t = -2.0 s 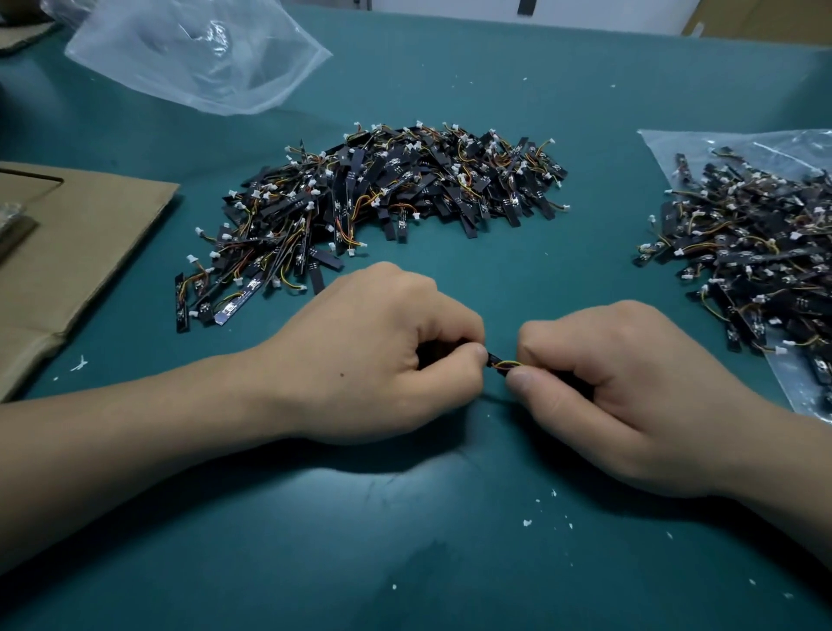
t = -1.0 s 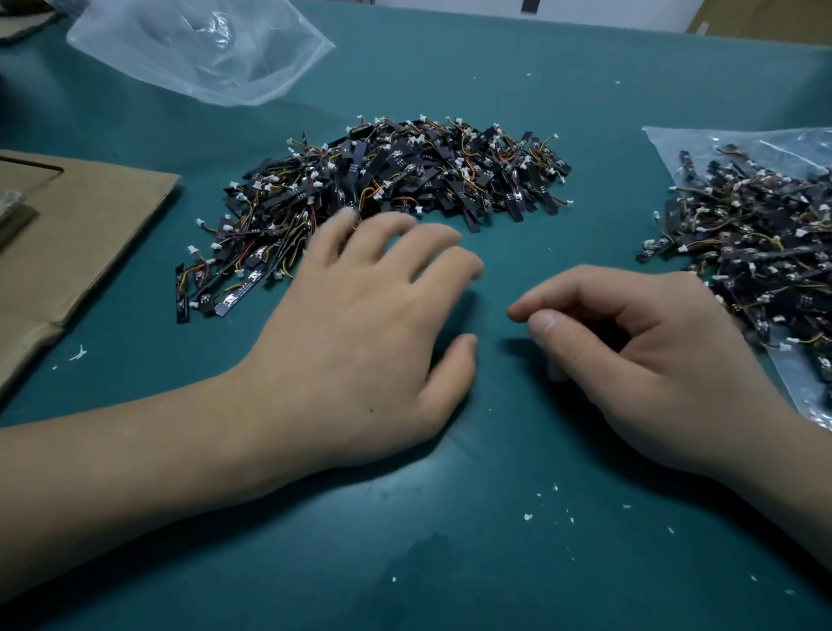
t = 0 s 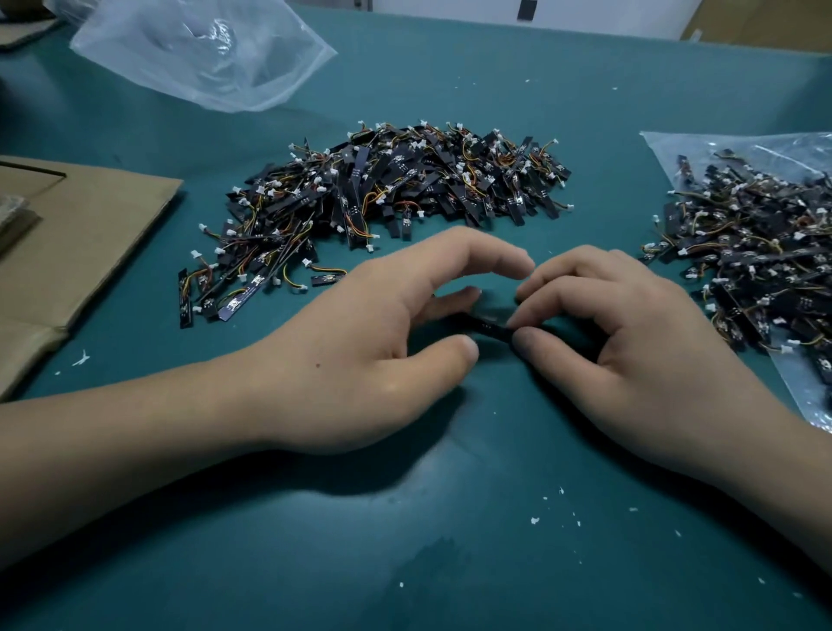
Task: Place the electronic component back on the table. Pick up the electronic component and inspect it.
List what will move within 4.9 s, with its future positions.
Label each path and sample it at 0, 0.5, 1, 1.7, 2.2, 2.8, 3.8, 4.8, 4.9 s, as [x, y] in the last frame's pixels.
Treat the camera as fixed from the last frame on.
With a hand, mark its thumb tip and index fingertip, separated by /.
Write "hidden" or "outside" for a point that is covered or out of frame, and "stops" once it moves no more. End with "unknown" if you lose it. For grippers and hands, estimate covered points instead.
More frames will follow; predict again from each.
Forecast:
black circuit strip with wires: [491, 329] [520, 313] [526, 344] [507, 322] [523, 346] [524, 349] [517, 356] stops
left hand: [461, 343]/[521, 279] [486, 305]/[490, 316] [508, 330]/[518, 340] [527, 340]/[501, 355] [507, 341]/[510, 378] [502, 343]/[505, 380] [491, 356]/[501, 384] [488, 360]/[493, 386] [490, 360]/[492, 389]
right hand: [516, 333]/[515, 338] [552, 306]/[547, 313] [545, 328]/[556, 356] [545, 317]/[532, 358] [537, 343]/[576, 393] [539, 353]/[569, 398] [541, 365]/[569, 399] [537, 367]/[575, 395] [536, 367]/[576, 395]

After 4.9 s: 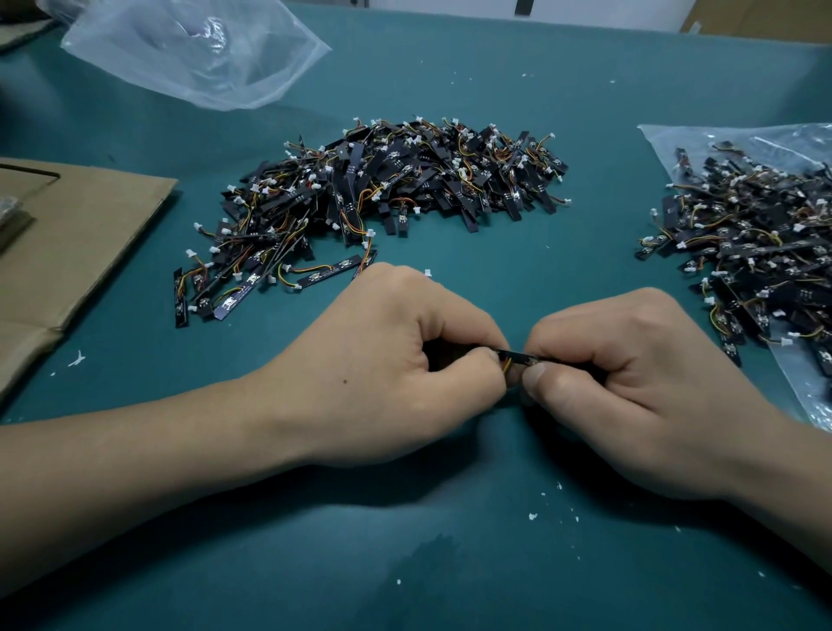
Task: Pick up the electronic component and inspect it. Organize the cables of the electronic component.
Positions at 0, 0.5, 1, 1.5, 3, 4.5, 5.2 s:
black circuit strip with wires: [514, 356] [518, 359] [523, 366] [513, 382] [509, 313] [519, 337] [519, 346]
left hand: [487, 355]/[490, 385] [492, 354]/[494, 385] [493, 362]/[493, 391] [483, 360]/[474, 396] [505, 321]/[493, 155] [498, 316]/[498, 335] [496, 321]/[497, 339]
right hand: [534, 363]/[574, 390] [538, 364]/[584, 393] [544, 370]/[596, 395] [530, 383]/[594, 418] [534, 318]/[548, 348] [539, 336]/[568, 391] [532, 350]/[564, 400]

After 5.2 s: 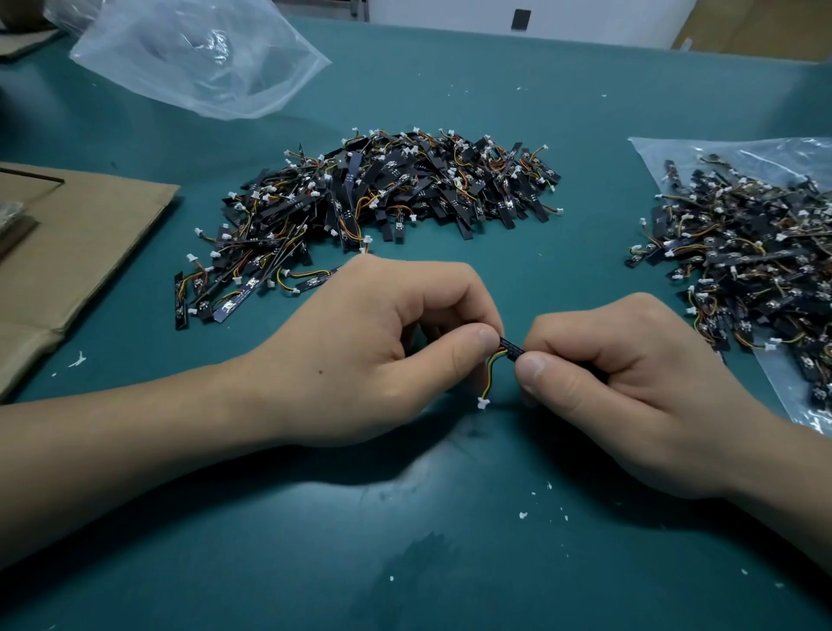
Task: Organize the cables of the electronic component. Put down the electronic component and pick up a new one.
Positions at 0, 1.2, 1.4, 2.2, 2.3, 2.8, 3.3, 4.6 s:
black circuit strip with wires: hidden [449, 308] [439, 307] [503, 318] [516, 308] [511, 327] [506, 338] [499, 339]
left hand: [488, 324]/[488, 343] [444, 326]/[515, 283] [447, 262]/[465, 222] [490, 314]/[509, 293] [489, 305]/[491, 318] [487, 327]/[476, 360] [481, 325]/[453, 368] [470, 323]/[446, 358]
right hand: [522, 353]/[553, 401] [537, 306]/[521, 322] [517, 319]/[512, 303] [509, 330]/[509, 358] [510, 326]/[511, 360] [539, 318]/[544, 363] [530, 331]/[536, 373] [513, 342]/[521, 377]

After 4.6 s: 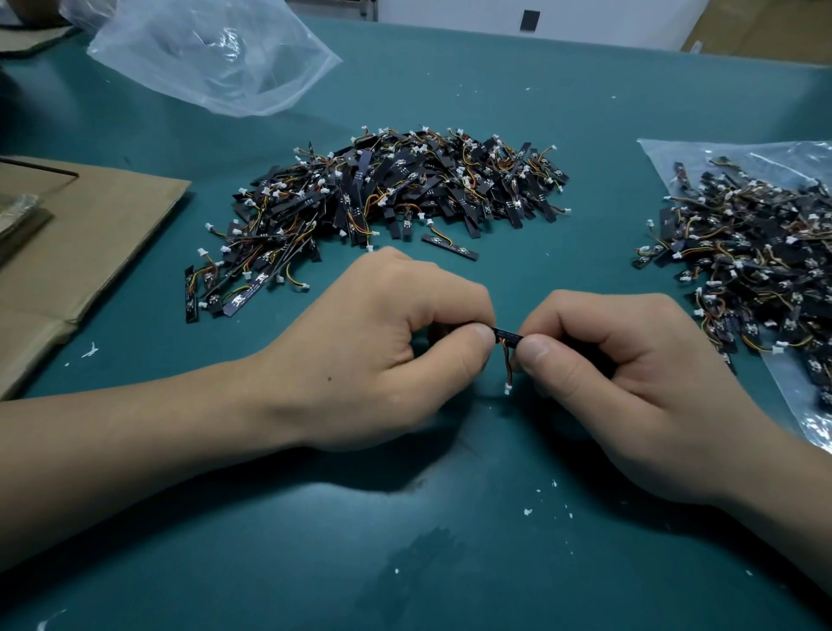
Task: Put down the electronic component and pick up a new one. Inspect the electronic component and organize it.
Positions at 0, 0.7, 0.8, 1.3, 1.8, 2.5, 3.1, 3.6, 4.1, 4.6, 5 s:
black circuit strip with wires: [506, 337] [501, 345] [501, 346] [493, 361] hidden hidden hidden hidden hidden hidden hidden
black circuit strip with wires: [450, 246] [450, 246] [450, 246] [450, 246] [472, 280] [502, 326] [510, 317] [524, 323] [522, 329] [516, 322] [524, 325]
left hand: [478, 321]/[453, 355] [479, 323]/[447, 362] [476, 324]/[446, 363] [471, 327]/[459, 359] [473, 325]/[484, 273] [489, 302]/[503, 280] [488, 299]/[478, 317] [498, 309]/[488, 317] [498, 306]/[472, 339] [495, 316]/[476, 347] [494, 316]/[481, 335]
right hand: [520, 340]/[527, 375] [518, 346]/[527, 386] [514, 347]/[526, 387] [496, 366]/[554, 409] [556, 288]/[527, 316] [513, 331]/[526, 358] [531, 325]/[537, 348] [552, 307]/[538, 370] [542, 312]/[526, 356] [535, 311]/[529, 359] [548, 303]/[522, 360]

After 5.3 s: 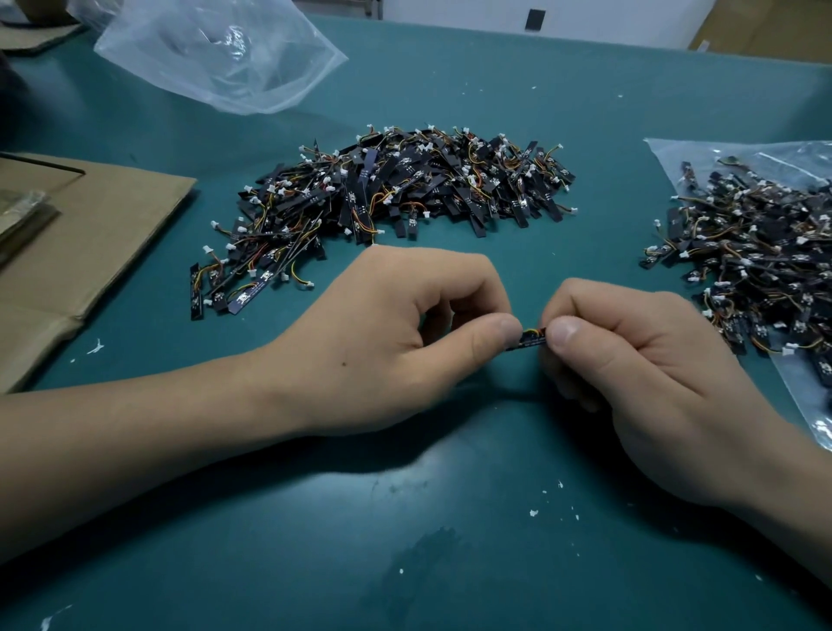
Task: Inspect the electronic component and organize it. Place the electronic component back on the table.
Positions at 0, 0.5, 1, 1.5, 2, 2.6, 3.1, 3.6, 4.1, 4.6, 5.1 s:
black circuit strip with wires: [530, 340] [535, 302] hidden hidden hidden hidden hidden hidden hidden hidden hidden
black circuit strip with wires: hidden hidden hidden hidden [502, 314] [531, 299] [521, 318] [520, 318] [518, 325] [519, 338] [516, 351]
left hand: [514, 316]/[493, 334] [502, 289]/[497, 300] [475, 314]/[449, 244] [448, 328]/[514, 303] [468, 302]/[513, 272] [504, 288]/[501, 269] [491, 306]/[484, 333] [492, 307]/[485, 334] [494, 315]/[483, 341] [494, 324]/[474, 353] [488, 341]/[470, 369]
right hand: [556, 317]/[562, 369] [558, 304]/[587, 376] [542, 310]/[510, 315] [544, 318]/[530, 326] [520, 323]/[520, 342] [562, 292]/[540, 329] [549, 311]/[544, 352] [550, 311]/[532, 351] [548, 319]/[526, 358] [545, 331]/[529, 371] [540, 342]/[536, 389]

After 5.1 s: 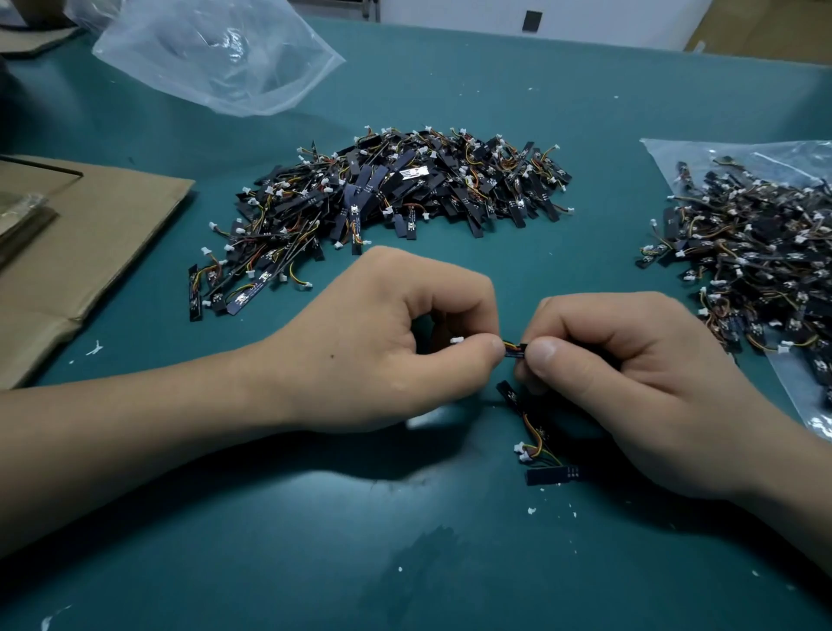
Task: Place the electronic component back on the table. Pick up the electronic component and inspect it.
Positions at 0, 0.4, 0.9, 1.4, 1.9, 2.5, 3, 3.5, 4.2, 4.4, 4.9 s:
black circuit strip with wires: [514, 350] [642, 192] hidden hidden hidden hidden hidden hidden hidden hidden hidden
black circuit strip with wires: [526, 415] [526, 415] [537, 347] [518, 301] [519, 326] [526, 330] [522, 343] [528, 338] [523, 329] [527, 318] [556, 274]
black circuit strip with wires: [567, 475] [567, 475] [563, 376] [554, 380] [554, 380] [554, 380] [554, 380] [554, 380] [554, 380] [554, 380] [493, 355]
left hand: [486, 341]/[468, 368] [492, 316]/[502, 294] [503, 320]/[503, 323] [496, 302]/[501, 301] [497, 314]/[485, 335] [496, 312]/[480, 335] [489, 325]/[467, 353] [494, 324]/[468, 354] [490, 309]/[471, 348] [500, 314]/[486, 333] [513, 329]/[511, 318]
right hand: [537, 341]/[533, 388] [602, 248]/[579, 288] [555, 290]/[518, 320] [539, 311]/[541, 340] [535, 328]/[548, 364] [548, 335]/[549, 363] [539, 342]/[546, 373] [548, 337]/[539, 364] [546, 330]/[529, 355] [557, 321]/[534, 339] [591, 290]/[571, 311]

